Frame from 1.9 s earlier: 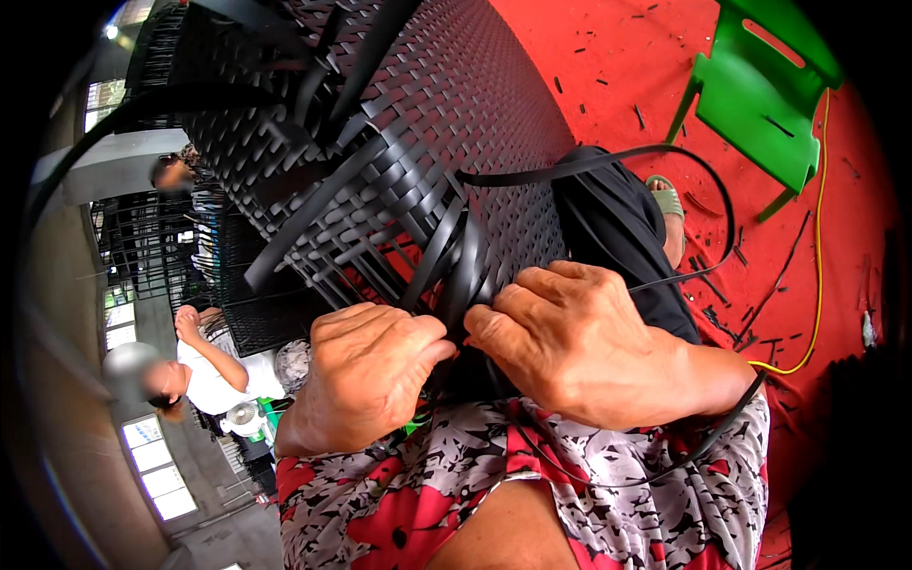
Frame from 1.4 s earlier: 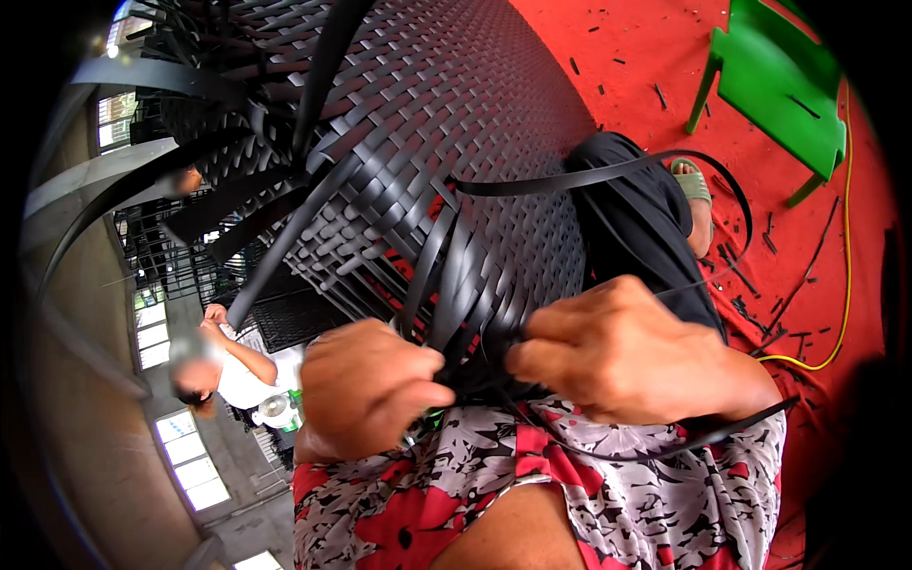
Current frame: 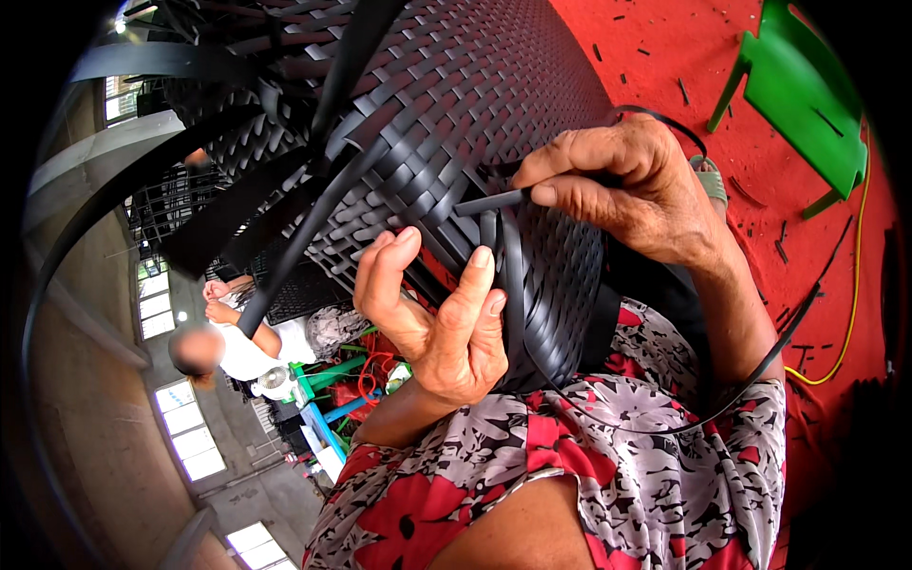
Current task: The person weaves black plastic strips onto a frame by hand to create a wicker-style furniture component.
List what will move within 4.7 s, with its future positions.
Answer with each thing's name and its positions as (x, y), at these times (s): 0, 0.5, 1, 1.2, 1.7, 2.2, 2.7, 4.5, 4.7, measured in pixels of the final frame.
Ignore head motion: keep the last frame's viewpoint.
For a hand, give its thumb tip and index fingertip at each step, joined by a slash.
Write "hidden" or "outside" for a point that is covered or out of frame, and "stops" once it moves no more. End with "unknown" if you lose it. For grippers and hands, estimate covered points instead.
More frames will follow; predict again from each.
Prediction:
black plastic weaving strip: (492, 202) (492, 201) (436, 242) (431, 236) (405, 324) (445, 260) (405, 292) (332, 341) (362, 276)
left hand: (504, 294)/(485, 252) (500, 293)/(477, 250) (478, 294)/(408, 255) (433, 253)/(411, 244) (454, 306)/(429, 309) (460, 262)/(446, 253) (456, 285)/(440, 273) (347, 335)/(341, 316) (398, 259)/(381, 263)
right hand: (538, 200)/(524, 181) (532, 185)/(517, 175) (467, 217)/(483, 192) (496, 223)/(494, 200) (507, 267)/(435, 250) (528, 229)/(518, 240) (473, 260)/(417, 249) (390, 297)/(370, 291) (401, 273)/(391, 262)

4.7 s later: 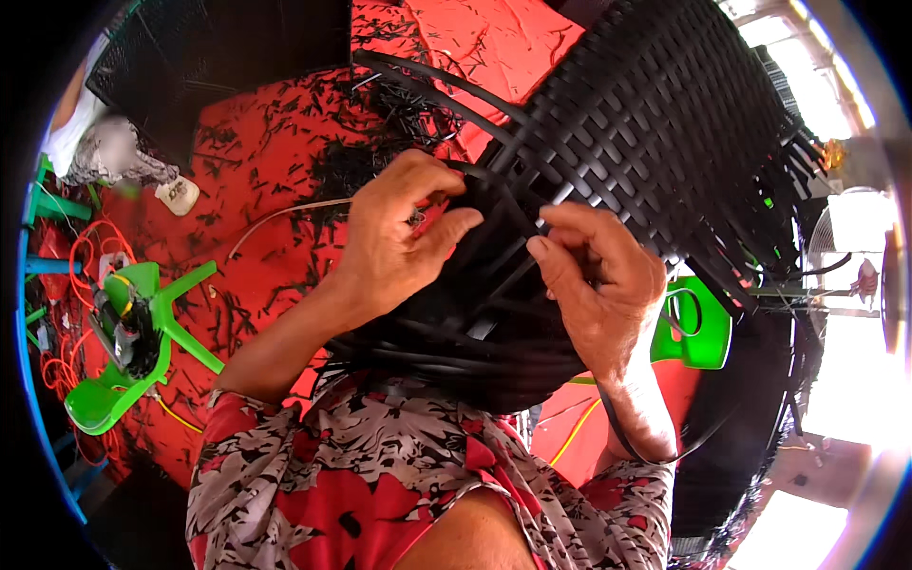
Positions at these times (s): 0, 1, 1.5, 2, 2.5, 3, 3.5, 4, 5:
black plastic weaving strip: (513, 211) (454, 128) (400, 131) (603, 192) hidden hidden hidden hidden hidden
black plastic weaving strip: hidden hidden hidden (565, 505) (555, 365) (702, 394) (651, 346) (640, 385) (659, 353)
left hand: (469, 209)/(459, 194) (370, 66)/(371, 75) (210, 18)/(211, 20) (612, 324)/(645, 318) (571, 347)/(600, 344) (738, 513)/(721, 412) (557, 435)/(527, 443) (594, 398)/(593, 373) (615, 361)/(613, 349)
right hand: (530, 249)/(540, 234) (511, 308)/(508, 259) (554, 415)/(568, 379) (621, 424)/(637, 406) (612, 327)/(636, 315) (615, 480)/(622, 464) (673, 373)/(684, 356) (669, 379)/(680, 373) (633, 375)/(631, 370)

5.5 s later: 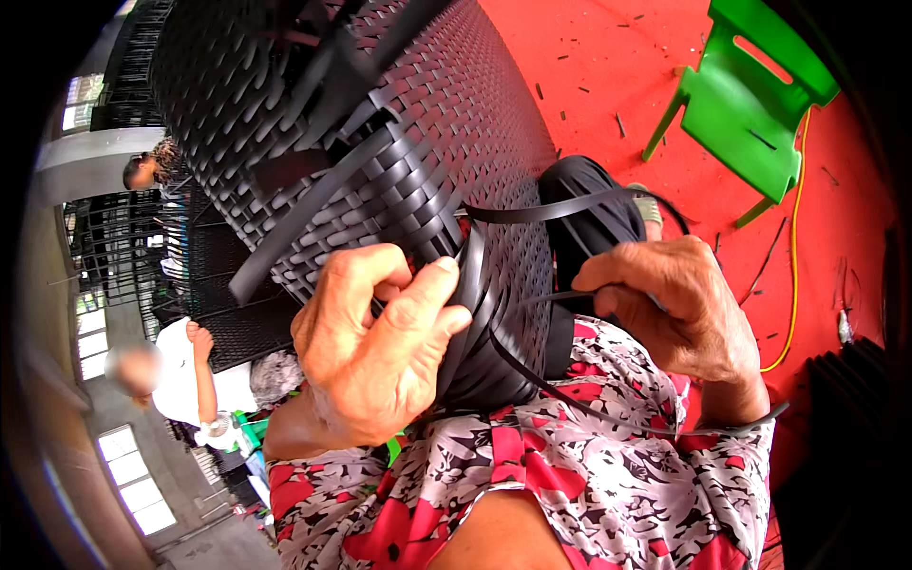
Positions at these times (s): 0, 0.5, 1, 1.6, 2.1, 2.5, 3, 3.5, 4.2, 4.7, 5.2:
black plastic weaving strip: (570, 207) (474, 258) (462, 267) (474, 252) (406, 268) (415, 274) (419, 260) (367, 326) (382, 252) (375, 250) (371, 246)
left hand: (461, 314)/(446, 271) (415, 315)/(408, 287) (417, 285)/(401, 259) (359, 347)/(346, 339) (411, 281)/(398, 260) (407, 275)/(391, 268) (387, 272)/(380, 258) (352, 333)/(332, 326) (380, 270)/(355, 269) (373, 270)/(359, 263) (368, 261)/(345, 252)
right hand: (615, 300)/(586, 282) (517, 264)/(513, 248) (520, 270)/(509, 272) (480, 286)/(438, 253) (463, 279)/(437, 280) (448, 269)/(420, 262) (429, 256)/(407, 250) (378, 311)/(357, 303) (388, 253)/(375, 249) (384, 246)/(370, 242) (389, 252)/(363, 243)

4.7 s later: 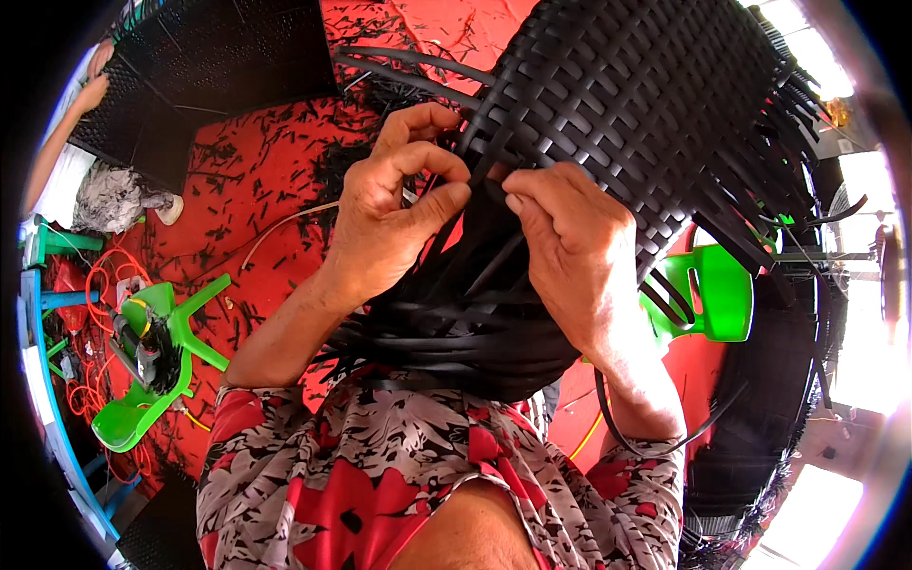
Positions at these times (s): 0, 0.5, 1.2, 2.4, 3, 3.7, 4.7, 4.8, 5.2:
black plastic weaving strip: (487, 185) (479, 176) (369, 107) (274, 55) stops
black plastic weaving strip: hidden hidden hidden (660, 233) (669, 323) (598, 277) (588, 239) (586, 236) (574, 229)
left hand: (466, 196)/(463, 178) (444, 178)/(462, 156) (250, 65)/(253, 60) (431, 181)/(416, 180) (535, 326)/(546, 329) (522, 220)/(548, 203) (544, 231)/(567, 212) (554, 247)/(580, 223) (545, 250)/(573, 222)
right hand: (520, 199)/(517, 185) (505, 203)/(504, 176) (546, 350)/(560, 320) (705, 292)/(705, 265) (564, 361)/(575, 335) (606, 311)/(609, 304) (597, 277)/(603, 257) (596, 269)/(600, 253) (593, 258)/(592, 244)

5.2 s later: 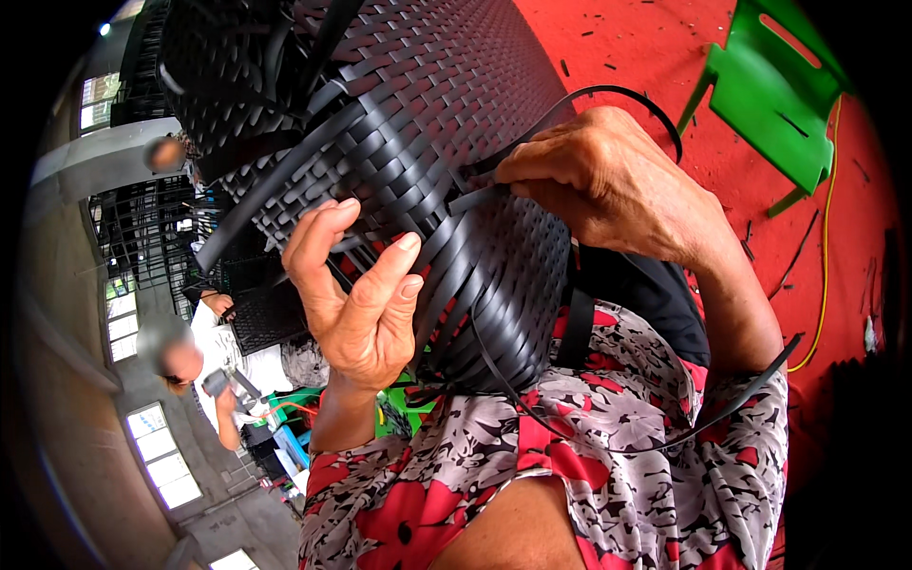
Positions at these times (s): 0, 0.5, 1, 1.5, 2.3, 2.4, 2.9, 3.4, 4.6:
black plastic weaving strip: (482, 198) (483, 201) (485, 191) (506, 189) (479, 163) (498, 163) (509, 174) (532, 183) (425, 150)
left hand: (428, 275)/(417, 240) (431, 274)/(433, 244) (444, 276)/(455, 252) (457, 289)/(467, 258) (449, 270)/(444, 240) (451, 273)/(445, 246) (467, 269)/(451, 234) (516, 250)/(460, 218) (368, 262)/(357, 263)
right hand: (540, 192)/(525, 181) (552, 200)/(526, 185) (538, 191)/(513, 179) (525, 184)/(503, 179) (499, 160)/(477, 153) (510, 163)/(485, 157) (525, 166)/(508, 165) (515, 171)/(499, 151) (462, 206)/(426, 143)

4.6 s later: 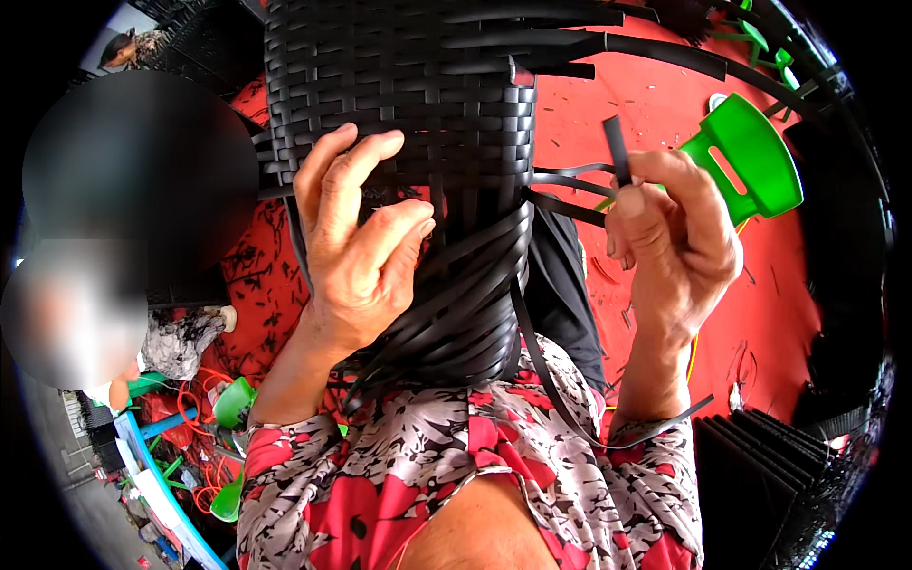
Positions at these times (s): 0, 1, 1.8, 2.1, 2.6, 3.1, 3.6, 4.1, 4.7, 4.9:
black plastic weaving strip: (618, 157) (522, 219) (486, 201) (447, 216) (454, 204) (387, 241) (383, 198) (324, 263) (365, 191) (349, 179)
left hand: (417, 211)/(416, 206) (451, 223)/(452, 200) (468, 212)/(462, 201) (422, 244)/(407, 226) (407, 213)/(404, 194) (369, 250)/(356, 236) (365, 217)/(365, 204) (309, 261)/(288, 250) (345, 198)/(325, 196) (336, 196)/(332, 194)
right hand: (616, 193)/(626, 155) (554, 264)/(543, 238) (523, 225)/(516, 212) (502, 237)/(498, 192) (477, 220)/(479, 210) (423, 234)/(399, 195) (413, 198)/(421, 199) (351, 257)/(321, 235) (386, 192)/(385, 182) (365, 185)/(366, 179)

